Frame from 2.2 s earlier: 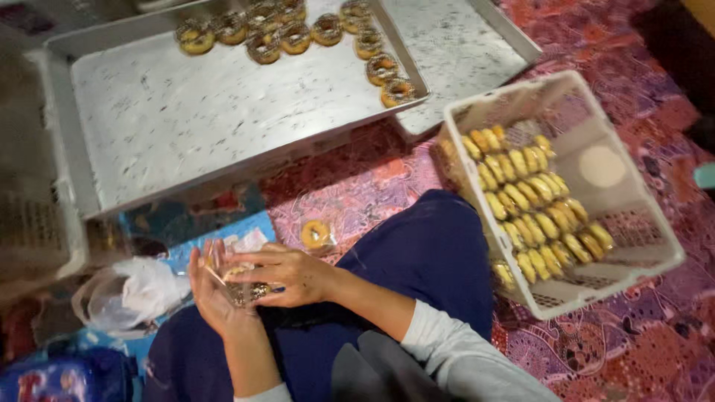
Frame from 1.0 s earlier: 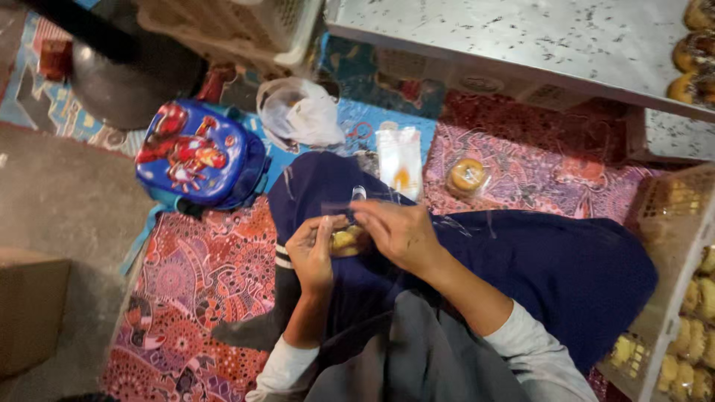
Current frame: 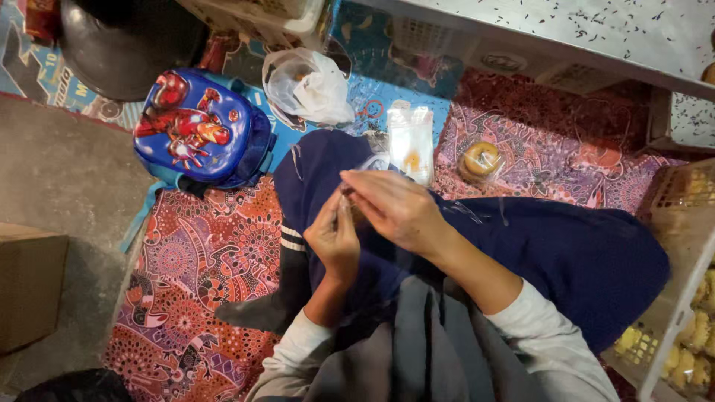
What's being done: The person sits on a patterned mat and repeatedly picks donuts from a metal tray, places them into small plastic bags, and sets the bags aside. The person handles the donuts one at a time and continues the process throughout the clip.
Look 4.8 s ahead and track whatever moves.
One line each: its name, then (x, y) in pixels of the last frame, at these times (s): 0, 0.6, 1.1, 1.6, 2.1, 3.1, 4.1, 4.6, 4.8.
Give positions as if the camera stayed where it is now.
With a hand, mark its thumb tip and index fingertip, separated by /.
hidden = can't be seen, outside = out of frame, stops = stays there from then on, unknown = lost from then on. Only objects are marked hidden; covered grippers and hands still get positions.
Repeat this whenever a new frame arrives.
chocolate sprinkle donut: (348, 213) (334, 202) (348, 219) (344, 178) (476, 157) (585, 163) outside hidden hidden
bagged donut: (481, 160) (481, 160) (481, 160) (481, 160) (481, 160) (580, 166) hidden hidden hidden
small clear plastic bag: (349, 195) (333, 184) (345, 202) (344, 179) (476, 157) (585, 163) hidden hidden hidden
small clear plastic bag: hidden hidden hidden hidden hidden hidden (387, 139) (469, 136) (554, 122)
left hand: (343, 196)/(343, 183) (326, 199)/(313, 186) (325, 206)/(327, 196) (316, 199)/(322, 202) (442, 157)/(438, 150) (530, 166)/(527, 153) (382, 134)/(380, 133) (471, 121)/(475, 112) (542, 129)/(562, 114)
right hand: (365, 208)/(359, 187) (362, 207)/(356, 192) (363, 196)/(362, 196) (375, 184)/(375, 188) (486, 151)/(492, 147) (588, 165)/(584, 145) outside outside (615, 144)/(638, 115)

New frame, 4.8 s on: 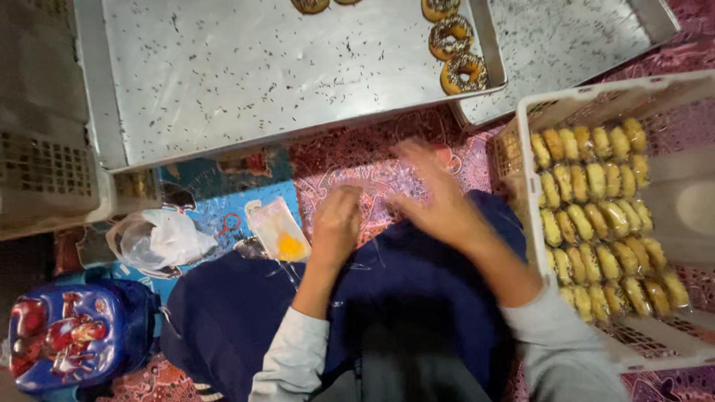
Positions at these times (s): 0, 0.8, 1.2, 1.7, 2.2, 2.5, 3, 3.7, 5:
chocolate sprinkle donut: (451, 38) (451, 38) (462, 42) (300, 175) (279, 209) (244, 295) (213, 384) (222, 340) (359, 206)
small clear plastic bag: (357, 195) (342, 164) (304, 169) (266, 167) (254, 188) (236, 267) (231, 346) (235, 325) (359, 205)
left hand: (353, 204)/(358, 188) (341, 197)/(304, 169) (262, 161)/(280, 158) (228, 176)/(247, 158) (274, 197)/(286, 169) (281, 293)/(266, 277) (209, 344)/(217, 331) (212, 347)/(201, 337) (298, 217)/(299, 213)
right hand: (414, 189)/(417, 157) (355, 204)/(349, 175) (448, 59)/(505, 23) (335, 187)/(331, 139) (293, 221)/(289, 180) (283, 279)/(267, 247) (222, 360)/(231, 351) (260, 329)/(249, 303) (352, 194)/(354, 182)

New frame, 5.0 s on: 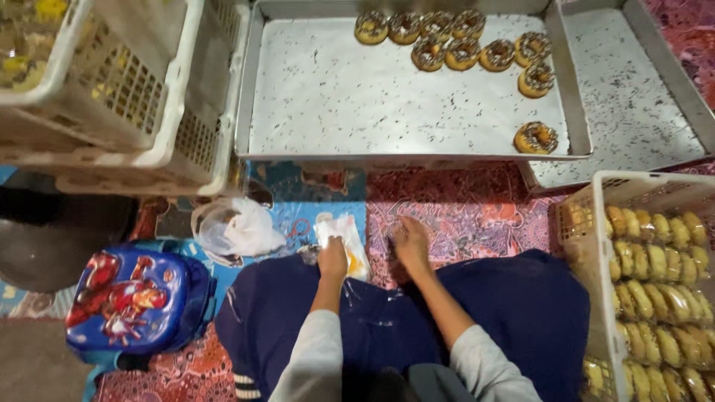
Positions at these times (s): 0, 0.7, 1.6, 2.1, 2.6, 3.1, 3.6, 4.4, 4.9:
chocolate sprinkle donut: (402, 240) (402, 255) (402, 255) (402, 255) (402, 255) (402, 255) (402, 255) (402, 255) (394, 259)
chocolate sprinkle donut: (536, 79) (536, 79) (440, 123) (375, 195) (285, 332) (271, 337) (259, 342) (314, 294) (394, 248)
small clear plastic bag: (402, 240) (402, 255) (402, 255) (402, 255) (402, 255) (402, 255) (402, 255) (402, 255) (394, 259)
small clear plastic bag: (344, 248) (389, 198) (346, 173) (363, 169) (279, 332) (233, 353) (248, 332) (312, 294) (394, 248)
left hand: (339, 242)/(340, 240) (351, 236)/(350, 224) (307, 194)/(323, 190) (337, 206)/(345, 190) (283, 307)/(292, 297) (277, 324)/(281, 315) (255, 328)/(245, 320) (312, 305)/(310, 309) (393, 255)/(395, 253)
right hand: (396, 230)/(400, 219) (358, 236)/(356, 218) (433, 153)/(449, 135) (357, 222)/(366, 183) (305, 308)/(305, 297) (283, 324)/(265, 309) (299, 321)/(292, 311) (340, 285)/(343, 278) (412, 237)/(414, 238)

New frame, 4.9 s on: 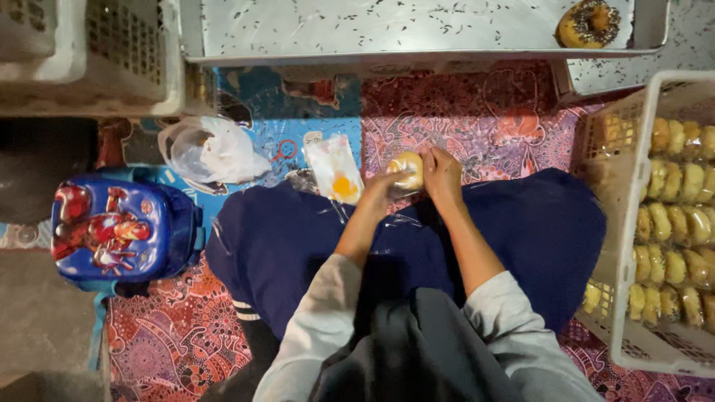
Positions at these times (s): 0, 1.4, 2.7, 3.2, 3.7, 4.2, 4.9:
chocolate sprinkle donut: (406, 170) (662, 134) stops
chocolate sprinkle donut: (589, 25) (589, 25) (589, 25) (589, 25) (589, 25) (589, 25) (388, 159)
small clear plastic bag: (406, 170) (662, 134) stops
small clear plastic bag: hidden (381, 137) (354, 185) (347, 179) (386, 135) (414, 132) (328, 129)
left hand: (403, 174)/(405, 170) (382, 172)/(377, 156) (346, 181)/(349, 179) (344, 167)/(343, 163) (392, 181)/(376, 162) (385, 105)/(374, 101) (289, 120)/(315, 107)
right hand: (426, 153)/(428, 154) (390, 156)/(389, 145) (367, 175)/(360, 161) (382, 162)/(382, 146) (391, 175)/(384, 140) (442, 124)/(452, 106) (394, 186)/(398, 129)

